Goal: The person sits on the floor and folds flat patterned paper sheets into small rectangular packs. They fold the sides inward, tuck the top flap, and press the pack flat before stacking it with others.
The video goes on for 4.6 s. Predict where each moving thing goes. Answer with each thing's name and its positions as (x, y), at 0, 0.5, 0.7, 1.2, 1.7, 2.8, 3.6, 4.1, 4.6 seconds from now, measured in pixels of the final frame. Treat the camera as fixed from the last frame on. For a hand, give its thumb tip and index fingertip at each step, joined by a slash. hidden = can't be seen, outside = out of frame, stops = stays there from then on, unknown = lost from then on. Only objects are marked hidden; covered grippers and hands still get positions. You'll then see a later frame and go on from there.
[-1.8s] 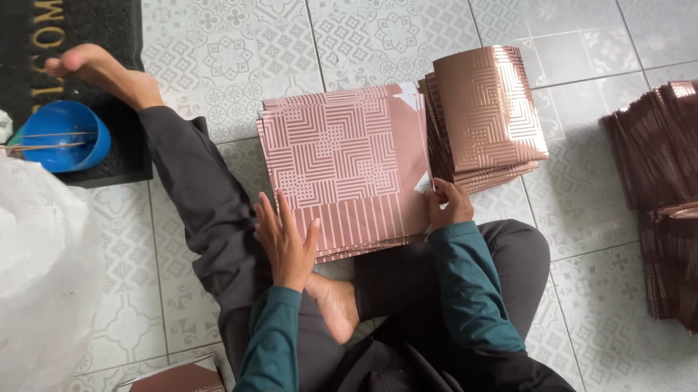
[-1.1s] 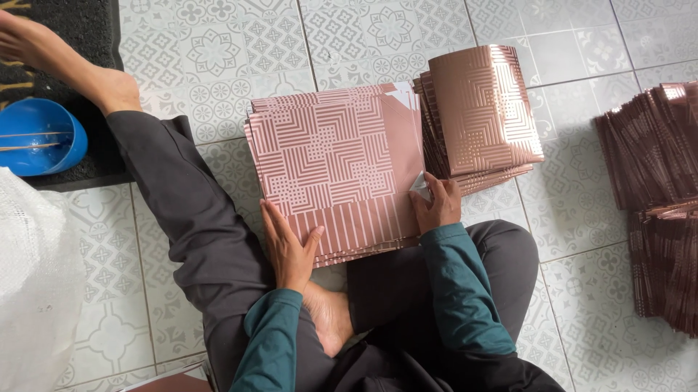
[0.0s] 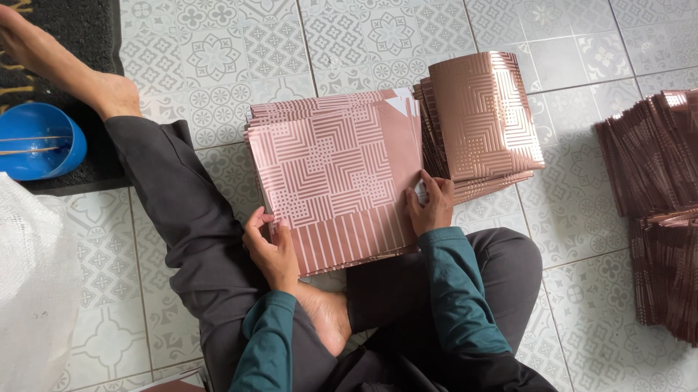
pink patterned paper bag sheet: (335, 187) (334, 189) (332, 186) (336, 191) (338, 191) (333, 170) (335, 161) (333, 172) (331, 169)
left hand: (282, 222)/(264, 211) (270, 218)/(268, 217) (263, 221)/(262, 219) (273, 210)/(273, 218) (262, 170)/(254, 149) (258, 178)/(250, 190) (317, 215)/(314, 185) (329, 226)/(312, 198) (329, 223)/(313, 196)
right hand: (410, 190)/(424, 171) (408, 191)/(423, 170) (410, 189)/(426, 168) (425, 185)/(429, 172) (427, 185)/(429, 170) (430, 141)/(438, 144) (406, 177)/(406, 164) (363, 215)/(367, 195) (351, 219)/(353, 213)

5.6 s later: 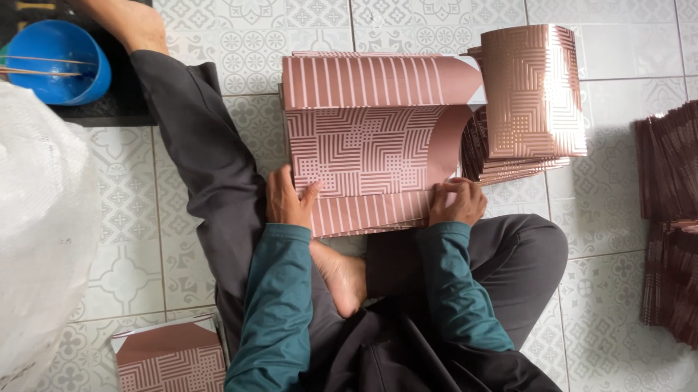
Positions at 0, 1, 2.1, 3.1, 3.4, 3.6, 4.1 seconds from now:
pink patterned paper bag sheet: (376, 131) (378, 129) (376, 133) (377, 167) (375, 167) stops
left hand: (321, 183)/(288, 160) (308, 184)/(297, 187) (350, 180)/(358, 151) (380, 204)/(370, 182) (369, 205)/(361, 177) (378, 198)/(362, 174) (380, 197)/(372, 167)
right hand: (439, 184)/(446, 192) (337, 196)/(344, 196) (378, 195)/(373, 186) (336, 128)/(330, 101) (291, 125)/(282, 102) (308, 123)/(302, 95) (416, 102)/(431, 79)

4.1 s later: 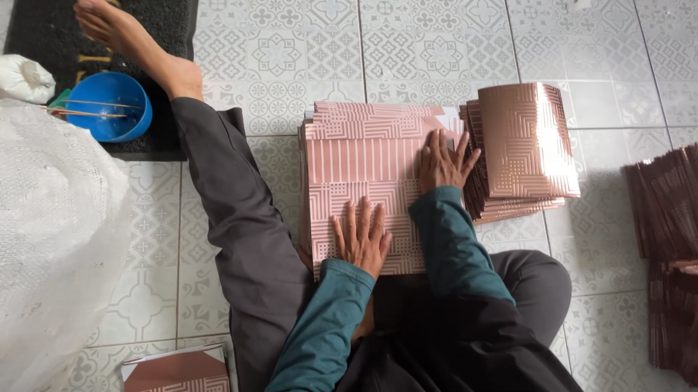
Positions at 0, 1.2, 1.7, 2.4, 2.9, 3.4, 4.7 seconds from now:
pink patterned paper bag sheet: (384, 204) (395, 186) (391, 193) (393, 190) (394, 189) (385, 191) (385, 187)
left hand: (390, 235)/(384, 207) (361, 229)/(340, 193) (361, 199)/(350, 213) (355, 201)/(350, 175) (355, 201)/(357, 177) (350, 218)/(342, 190) (340, 238)/(346, 214)
right hand: (423, 150)/(436, 130) (475, 189)/(475, 191) (426, 193)/(431, 195) (425, 191)/(449, 171) (367, 173)/(360, 144) (360, 167)/(354, 139) (359, 145)/(354, 119)

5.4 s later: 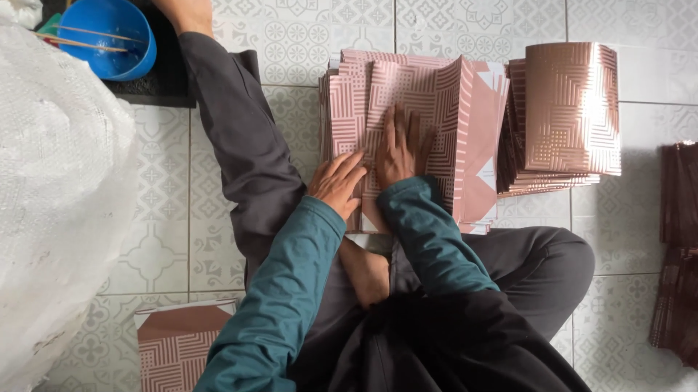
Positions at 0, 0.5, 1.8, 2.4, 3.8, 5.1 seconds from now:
left hand: (357, 200)/(364, 172) (359, 206)/(364, 175) (401, 119)/(402, 87) (402, 116)/(398, 84) (428, 126)/(422, 89) (446, 154)/(453, 116)
right hand: (385, 141)/(390, 110) (386, 144)/(390, 116) (377, 203)/(383, 173) (386, 246)/(382, 222) (424, 134)/(438, 104) (433, 211)/(441, 185)

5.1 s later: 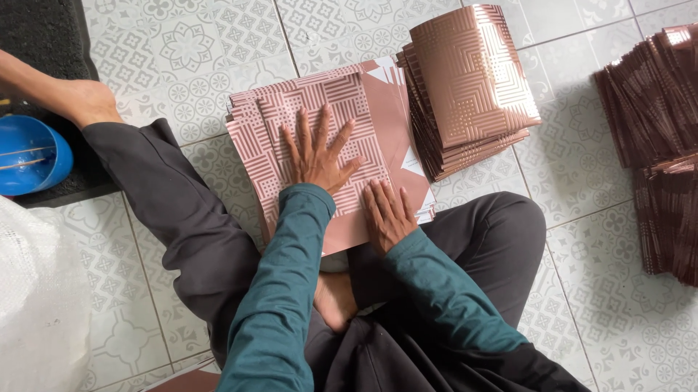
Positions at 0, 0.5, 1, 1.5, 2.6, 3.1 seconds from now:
pink patterned paper bag sheet: (327, 166) (328, 164) (330, 164) (323, 163) (315, 175) (329, 171)
left hand: (360, 158)/(352, 120) (365, 162)/(352, 122) (361, 159)/(351, 120) (346, 146)/(350, 118) (264, 241)/(241, 202) (362, 241)/(340, 228)
right hand: (367, 215)/(364, 189) (388, 248)/(378, 230) (363, 238)/(373, 207) (349, 174)/(352, 146) (379, 190)/(369, 187) (372, 228)/(405, 188)

